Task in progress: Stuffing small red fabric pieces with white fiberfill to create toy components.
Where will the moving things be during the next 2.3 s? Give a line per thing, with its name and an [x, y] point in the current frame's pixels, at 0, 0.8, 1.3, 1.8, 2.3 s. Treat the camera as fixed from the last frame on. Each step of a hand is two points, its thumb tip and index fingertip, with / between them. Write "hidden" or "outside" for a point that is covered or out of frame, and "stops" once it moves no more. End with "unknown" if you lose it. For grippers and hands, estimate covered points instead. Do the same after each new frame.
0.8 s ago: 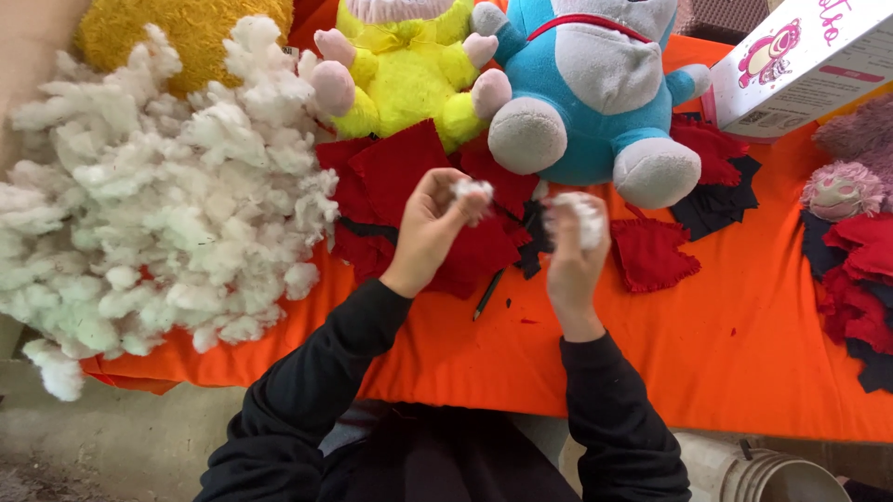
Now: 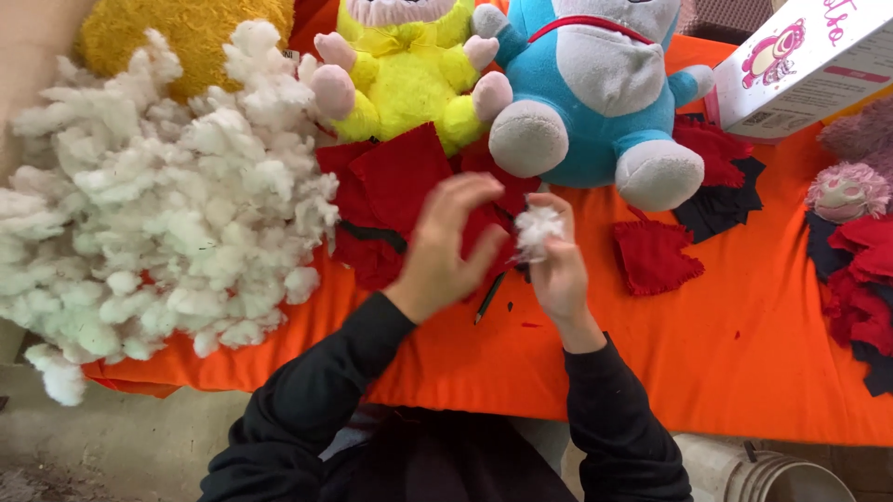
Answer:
white fiberfill tuft: [539, 230] [519, 221] [512, 231] [510, 222] [525, 221]
left hand: [504, 230]/[501, 187] [504, 225]/[503, 207] [490, 219]/[496, 214] [495, 227]/[502, 220] [495, 225]/[503, 217]
right hand: [545, 240]/[539, 197] [548, 209]/[539, 204] [525, 231]/[524, 213] [501, 231]/[508, 206] [531, 228]/[537, 206]

